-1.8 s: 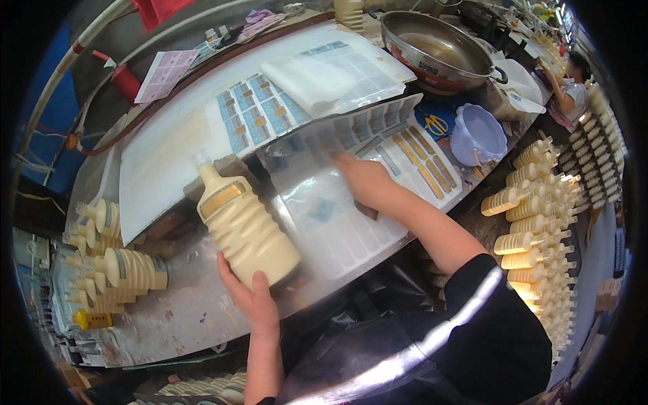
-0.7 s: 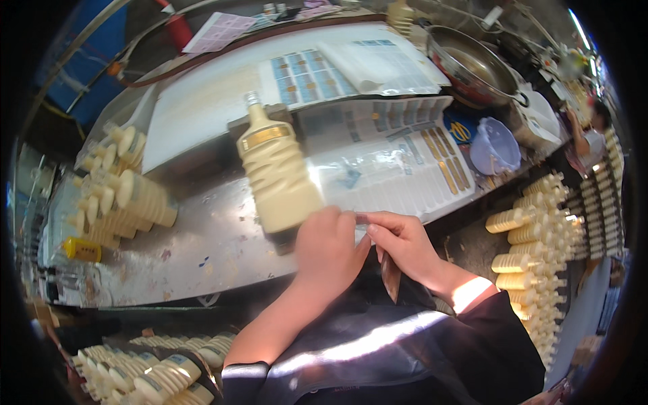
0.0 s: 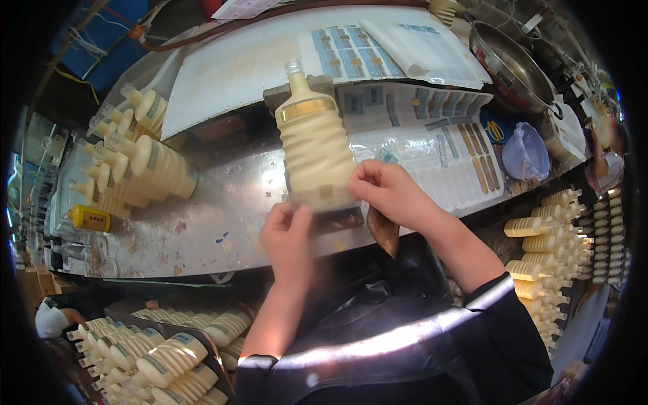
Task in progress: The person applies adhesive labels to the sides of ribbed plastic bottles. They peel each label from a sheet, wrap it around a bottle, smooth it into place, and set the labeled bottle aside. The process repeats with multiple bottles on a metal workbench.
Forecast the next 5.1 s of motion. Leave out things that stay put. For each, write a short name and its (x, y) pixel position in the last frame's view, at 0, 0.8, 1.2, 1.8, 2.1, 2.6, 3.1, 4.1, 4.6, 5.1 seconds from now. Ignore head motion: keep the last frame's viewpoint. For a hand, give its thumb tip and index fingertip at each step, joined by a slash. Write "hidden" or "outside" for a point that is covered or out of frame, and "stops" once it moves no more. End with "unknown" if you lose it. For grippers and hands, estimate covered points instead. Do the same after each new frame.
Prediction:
brown scraper: (384, 231) (376, 226) (376, 226) (375, 225) (384, 221) (378, 226) (380, 225) (389, 220) (394, 213) (392, 233)
blue label with gold seal: (322, 194) (325, 190) (326, 190) (326, 192) (327, 190) (327, 190) (325, 190) (328, 191) (341, 187) (314, 191)
left hand: (305, 208)/(303, 207) (307, 191)/(287, 180) (313, 193)/(286, 180) (312, 194)/(286, 180) (290, 194)/(286, 179) (308, 193)/(288, 177) (295, 194)/(287, 177) (319, 216)/(290, 185) (326, 212)/(295, 177) (305, 217)/(283, 182)
right hand: (349, 183)/(353, 191) (344, 184)/(345, 170) (343, 186)/(340, 171) (344, 186)/(340, 171) (357, 173)/(341, 165) (348, 186)/(343, 165) (353, 176)/(341, 162) (371, 174)/(353, 175) (375, 163)/(353, 174) (368, 191)/(349, 172)

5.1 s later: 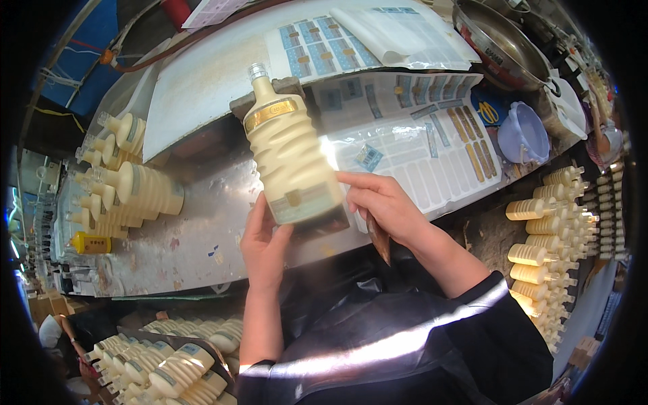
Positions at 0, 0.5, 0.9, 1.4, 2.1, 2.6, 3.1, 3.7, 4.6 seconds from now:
brown scraper: (379, 237) (364, 231) (364, 231) (315, 180) (353, 187) (356, 179) (346, 184) (329, 192) (319, 204)
blue label with gold seal: (298, 196) (307, 195) (309, 194) (303, 197) (310, 195) (308, 195) (331, 189) (324, 191) (310, 202)
left hand: (290, 225)/(265, 190) (282, 204)/(269, 189) (284, 204)/(271, 188) (288, 208)/(271, 188) (285, 196)/(264, 179) (309, 216)/(271, 184) (325, 206)/(284, 181) (321, 207)/(287, 181) (316, 217)/(274, 185)
right hand: (350, 195)/(329, 175) (330, 189)/(326, 174) (331, 189)/(328, 176) (329, 182)/(322, 163) (359, 184)/(360, 161) (362, 177)/(360, 157) (331, 240)/(319, 234) (337, 199)/(326, 178) (324, 206)/(329, 185)

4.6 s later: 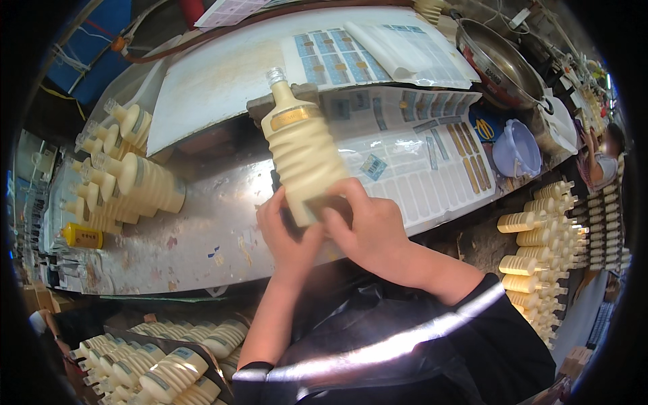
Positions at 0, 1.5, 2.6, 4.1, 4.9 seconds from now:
cream ribbed bottle with gold label: (306, 154) (303, 158) (306, 158) (303, 160) (139, 248)
brown scraper: (329, 208) (364, 191) (366, 201) (302, 143) (386, 127)
left hand: (322, 222)/(282, 188) (284, 202)/(276, 184) (289, 204)/(278, 191) (266, 112)/(278, 110) (120, 211)/(116, 209)
right hand: (334, 209)/(339, 189) (369, 192)/(371, 176) (367, 186)/(371, 177) (317, 144)/(308, 133) (391, 120)/(384, 100)

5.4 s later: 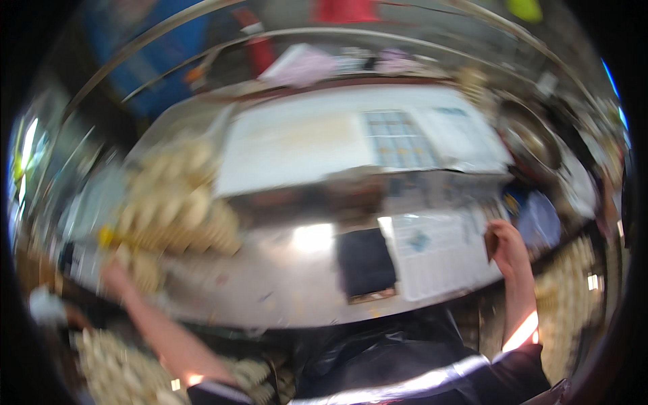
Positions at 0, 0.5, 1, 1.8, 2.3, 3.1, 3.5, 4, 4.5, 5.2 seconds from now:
cream ribbed bottle: hidden hidden (559, 284) (531, 293) (379, 246) (358, 231) (355, 231) (355, 230) (355, 228) (365, 224)
brown scraper: (491, 244) hidden hidden hidden (439, 274) (406, 289) (438, 249) (451, 302) (444, 260) (442, 263)
left hand: (112, 254)/(112, 261) (102, 232)/(94, 238) (114, 177)/(102, 176) (399, 243)/(400, 216) (379, 256)/(372, 225) (363, 248)/(329, 218) (365, 254)/(331, 223) (361, 256)/(329, 225) (354, 268)/(327, 237) (384, 288)/(389, 276)
right hand: (497, 232)/(492, 222) (548, 303)/(557, 302) (554, 279)/(570, 276) (553, 288)/(557, 284) (415, 232)/(408, 210) (397, 247)/(399, 225) (435, 219)/(430, 206) (447, 271)/(441, 256) (444, 237)/(435, 221) (438, 239)/(431, 225)

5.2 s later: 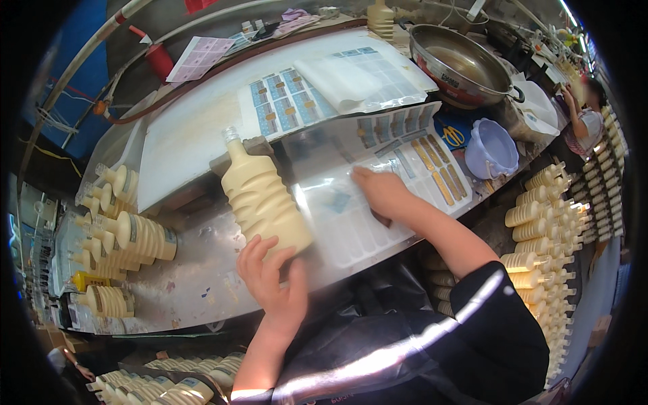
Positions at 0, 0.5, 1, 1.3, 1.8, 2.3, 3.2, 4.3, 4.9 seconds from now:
brown scraper: (382, 217) (375, 199) (375, 224) (375, 245) (372, 296) (320, 242) (301, 199) (308, 196) (307, 197)
narrow blue label strip: (343, 149) (343, 146) (374, 218) (382, 243) (323, 248) (245, 215) (245, 178) (251, 177) (251, 177)
left hand: (295, 264)/(292, 251) (319, 261)/(319, 254) (320, 261)/(321, 255) (325, 260)/(325, 254) (326, 247)/(320, 238) (241, 216)/(242, 216) (232, 181)/(235, 177) (231, 186)/(232, 180) (227, 190)/(226, 180)
right hand: (370, 193)/(360, 179) (366, 172)/(355, 161) (388, 253)/(385, 232) (394, 261)/(391, 249) (337, 251)/(320, 239) (270, 206)/(278, 212) (265, 167)/(275, 170) (270, 160)/(274, 162) (275, 158)/(273, 160)

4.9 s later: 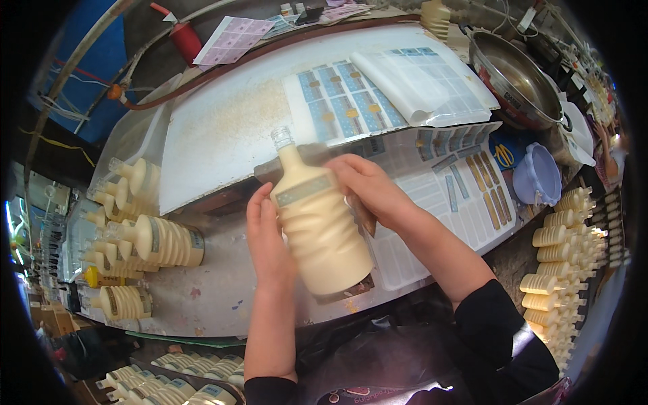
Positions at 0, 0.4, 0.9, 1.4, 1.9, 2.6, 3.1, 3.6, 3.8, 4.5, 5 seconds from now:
brown scraper: (363, 215) (367, 244) (356, 226) (355, 228) (365, 248) (385, 246) (375, 224) (368, 219) (365, 219) (363, 220) (378, 253)
narrow blue label strip: (304, 189) (300, 191) (302, 190) (302, 191) (300, 193) (327, 198) (309, 187) (310, 190) (309, 189) (308, 189) (314, 217)
left hand: (272, 201)/(269, 186) (305, 227)/(274, 193) (283, 202)/(270, 185) (284, 195)/(279, 185) (309, 230)/(277, 199) (346, 242)/(290, 208) (309, 221)/(281, 197) (281, 195)/(283, 186) (277, 193)/(281, 185) (274, 191)/(283, 181) (269, 215)/(279, 192)
right hand: (332, 168)/(326, 168) (340, 193)/(323, 181) (322, 174)/(329, 172) (316, 179)/(331, 172) (344, 194)/(333, 178) (364, 199)/(349, 180) (348, 174)/(342, 166) (326, 169)/(329, 174) (326, 169)/(328, 174) (327, 169)/(328, 174) (341, 198)/(329, 174)

